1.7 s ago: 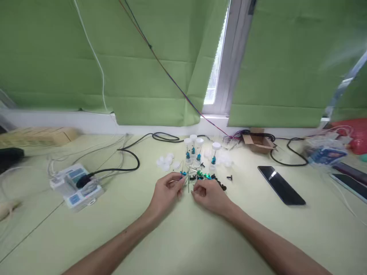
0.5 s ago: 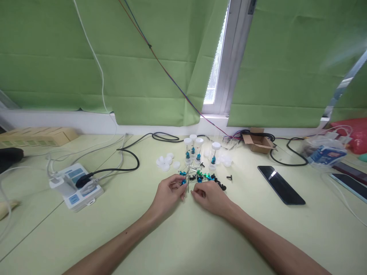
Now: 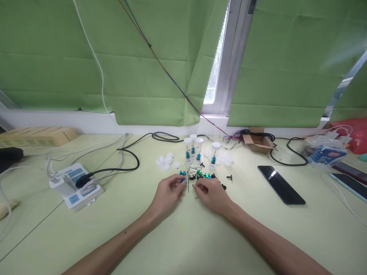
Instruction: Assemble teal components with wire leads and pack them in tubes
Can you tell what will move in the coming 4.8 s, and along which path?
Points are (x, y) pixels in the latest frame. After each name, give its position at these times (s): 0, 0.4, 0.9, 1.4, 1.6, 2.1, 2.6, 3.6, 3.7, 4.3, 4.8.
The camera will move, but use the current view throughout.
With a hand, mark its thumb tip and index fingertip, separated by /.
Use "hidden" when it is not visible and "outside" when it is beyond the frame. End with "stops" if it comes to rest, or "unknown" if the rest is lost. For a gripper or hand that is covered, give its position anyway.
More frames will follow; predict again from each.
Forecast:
teal component with wire lead: (183, 180) (181, 175) (175, 176) (174, 175) (175, 175) (177, 176) (177, 176) (177, 178) (177, 178) (180, 180) (181, 181)
left hand: (188, 181)/(187, 180) (187, 179)/(185, 174) (176, 170)/(178, 170) (180, 173)/(180, 172) (181, 174)/(180, 172) (183, 176)/(182, 174) (183, 176)/(182, 175) stops
right hand: (196, 186)/(198, 194) (201, 179)/(198, 181) (206, 176)/(199, 169) (203, 176)/(200, 169) (201, 176)/(200, 170) (198, 175)/(199, 171) (198, 175)/(200, 175) (200, 174)/(200, 172) (201, 175)/(200, 174) (207, 173)/(202, 176) (210, 174)/(202, 177)

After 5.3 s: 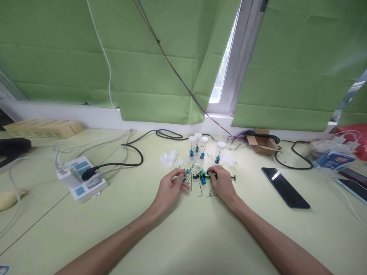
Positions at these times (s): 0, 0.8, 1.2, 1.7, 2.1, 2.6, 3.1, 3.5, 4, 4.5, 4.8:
small black plastic cap: hidden hidden hidden hidden hidden hidden (208, 172) (201, 173) (195, 180) (194, 182) (194, 184)
left hand: (186, 172)/(188, 174) (186, 173)/(188, 175) (186, 173)/(188, 175) (186, 173)/(188, 176) (186, 173)/(188, 176) (187, 173)/(189, 176) (187, 173)/(189, 176) (192, 175)/(191, 174) (197, 186)/(194, 172) (197, 186)/(196, 171) (197, 185)/(196, 170)
right hand: (212, 172)/(206, 173) (210, 174)/(205, 174) (211, 174)/(205, 173) (209, 173)/(205, 175) (210, 174)/(204, 175) (210, 173)/(205, 176) (211, 170)/(205, 173) (206, 173)/(202, 174) (200, 177)/(195, 178) (199, 179)/(194, 180) (200, 180)/(195, 181)

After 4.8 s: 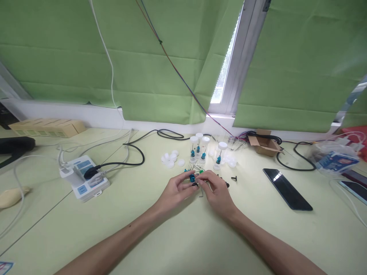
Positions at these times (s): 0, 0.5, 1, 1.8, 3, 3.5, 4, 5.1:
teal component with wire lead: (192, 179) (184, 173) (186, 177) (188, 179) (190, 182) (192, 185) (194, 182) (194, 181)
small black plastic cap: (195, 184) (196, 215) hidden hidden (195, 188) (194, 187) (197, 184) (197, 182)
left hand: (199, 186)/(197, 170) (184, 170)/(187, 166) (188, 172)/(189, 170) (190, 173)/(191, 175) (192, 176)/(194, 178) (195, 179)/(196, 180) (194, 180)/(196, 178) (194, 178)/(197, 177)
right hand: (201, 180)/(196, 181) (186, 215)/(191, 214) (190, 202)/(193, 208) (195, 191)/(200, 194) (194, 191)/(198, 187) (193, 191)/(196, 190) (194, 188)/(198, 186) (197, 186)/(197, 182)

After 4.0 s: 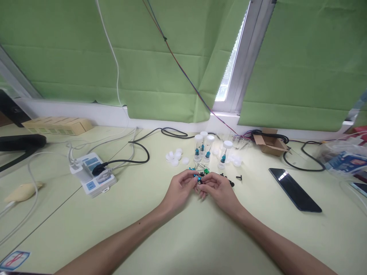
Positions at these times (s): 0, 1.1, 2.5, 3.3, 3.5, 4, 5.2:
right hand: (199, 186)/(202, 184) (202, 183)/(201, 180) (205, 181)/(201, 180) (205, 181)/(200, 181) (204, 182)/(200, 180) stops

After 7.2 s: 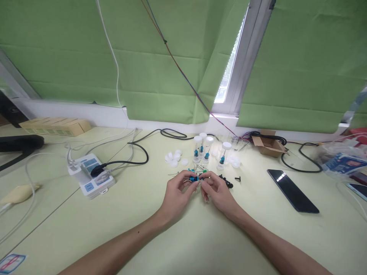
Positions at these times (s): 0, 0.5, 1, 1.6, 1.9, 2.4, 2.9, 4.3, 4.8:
left hand: (199, 182)/(198, 178) (200, 184)/(200, 180) (199, 183)/(199, 179) (199, 183)/(199, 178) (200, 184)/(200, 180) (199, 183)/(199, 179) (200, 183)/(201, 179) (196, 177)/(198, 183) (193, 174)/(195, 180)
right hand: (202, 180)/(200, 180) (203, 177)/(204, 192) (202, 180)/(201, 184) (202, 180)/(201, 182) (203, 178)/(203, 189) (202, 180)/(200, 182) (202, 178)/(202, 190) (203, 177)/(203, 190) (202, 180)/(201, 179)

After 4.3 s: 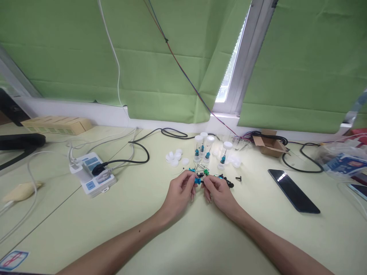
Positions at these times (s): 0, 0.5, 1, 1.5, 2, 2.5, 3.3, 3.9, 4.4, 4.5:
right hand: (204, 177)/(204, 189) (203, 179)/(202, 179) (203, 179)/(203, 187) (201, 181)/(200, 179) (202, 181)/(202, 180) (202, 181)/(202, 182) (203, 178)/(202, 186) (202, 180)/(201, 189) (200, 181)/(199, 182) (199, 183)/(199, 180)

